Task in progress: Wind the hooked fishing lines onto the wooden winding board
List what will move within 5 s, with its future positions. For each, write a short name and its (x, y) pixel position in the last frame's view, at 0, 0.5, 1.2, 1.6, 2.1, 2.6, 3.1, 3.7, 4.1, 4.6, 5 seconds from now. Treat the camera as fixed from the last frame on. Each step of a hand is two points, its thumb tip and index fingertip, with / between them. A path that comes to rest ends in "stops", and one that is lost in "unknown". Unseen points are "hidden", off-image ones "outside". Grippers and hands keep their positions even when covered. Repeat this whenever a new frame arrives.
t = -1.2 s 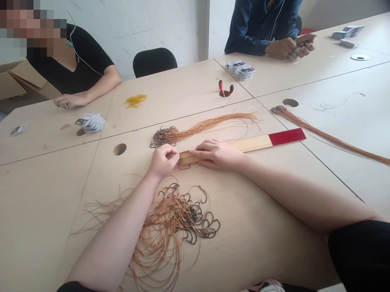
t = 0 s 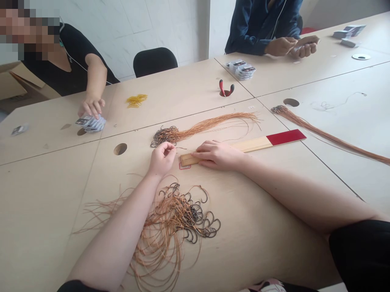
orange fishing line with hook: (182, 148) (184, 147) (187, 144) (188, 140) (192, 130) (196, 129) (196, 131) hidden hidden hidden hidden
left hand: (175, 149)/(176, 151) (177, 147)/(176, 145) (178, 150)/(180, 147) (174, 148)/(177, 145) (163, 145)/(164, 138) (164, 146)/(164, 141) (165, 145)/(164, 140) (165, 150)/(164, 144) (162, 146)/(157, 135) (167, 147)/(160, 136) (166, 148)/(160, 138)
right hand: (201, 162)/(192, 156) (202, 158)/(196, 154) (203, 156)/(196, 150) (207, 147)/(201, 143) (221, 131)/(215, 126) (229, 126)/(225, 124) (232, 125)/(229, 122) (233, 125)/(230, 122) (233, 124)/(231, 118) stops

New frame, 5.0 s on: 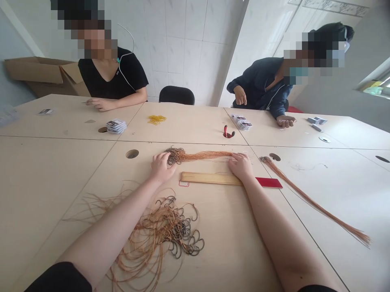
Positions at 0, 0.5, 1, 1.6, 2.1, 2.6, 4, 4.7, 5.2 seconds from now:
orange fishing line with hook: hidden hidden hidden (187, 208) (193, 189) (195, 187) stops
left hand: (175, 163)/(171, 154) (177, 164)/(174, 155) (184, 173)/(186, 171) (195, 209)/(196, 210) (196, 191)/(195, 193) (192, 191)/(190, 191) (194, 188)/(195, 189) (193, 193)/(192, 191) (193, 192)/(193, 191)
right hand: (232, 160)/(231, 154) (232, 161)/(231, 156) (233, 160)/(232, 155) (231, 161)/(229, 157) (228, 160)/(224, 155) (200, 195)/(198, 192) (200, 188)/(198, 187) (199, 189)/(198, 189) (202, 184)/(202, 184)

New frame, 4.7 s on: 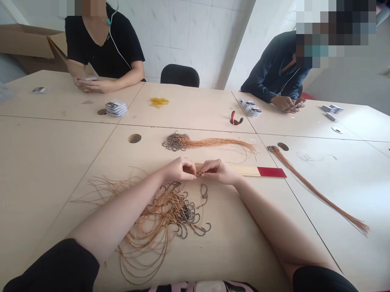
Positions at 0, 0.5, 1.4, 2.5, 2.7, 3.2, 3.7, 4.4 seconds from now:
orange fishing line with hook: (199, 174) (201, 173) (204, 172) (210, 158) (217, 157) (228, 150) (240, 153) (197, 162)
left hand: (196, 179)/(195, 178) (197, 178)/(196, 178) (197, 176)/(195, 177) (193, 173)/(194, 162) (194, 172)/(194, 162) (195, 168)/(193, 153) (193, 169)/(194, 158) (196, 166)/(196, 165)
right hand: (203, 176)/(201, 176) (206, 171)/(205, 171) (213, 157)/(214, 158) (237, 140)/(237, 145) (260, 140)/(258, 142) (314, 129)/(307, 132) (364, 118)/(337, 115) (203, 162)/(199, 163)

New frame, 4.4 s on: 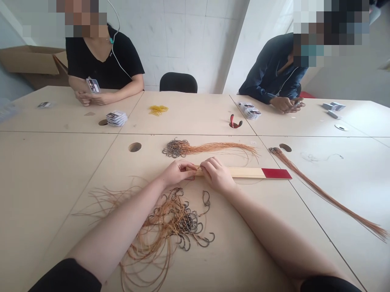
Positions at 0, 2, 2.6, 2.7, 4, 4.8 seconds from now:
orange fishing line with hook: (198, 169) (193, 166) (192, 165) stops
left hand: (197, 173)/(198, 172) (190, 169)/(182, 169) (188, 172)/(186, 166) (188, 171)/(187, 165) (189, 171)/(194, 162) (189, 171)/(194, 162)
right hand: (204, 168)/(201, 169) (197, 172)/(196, 172) (197, 170)/(195, 171) (197, 169)/(194, 169) (201, 166)/(197, 165) (200, 171)/(192, 165)

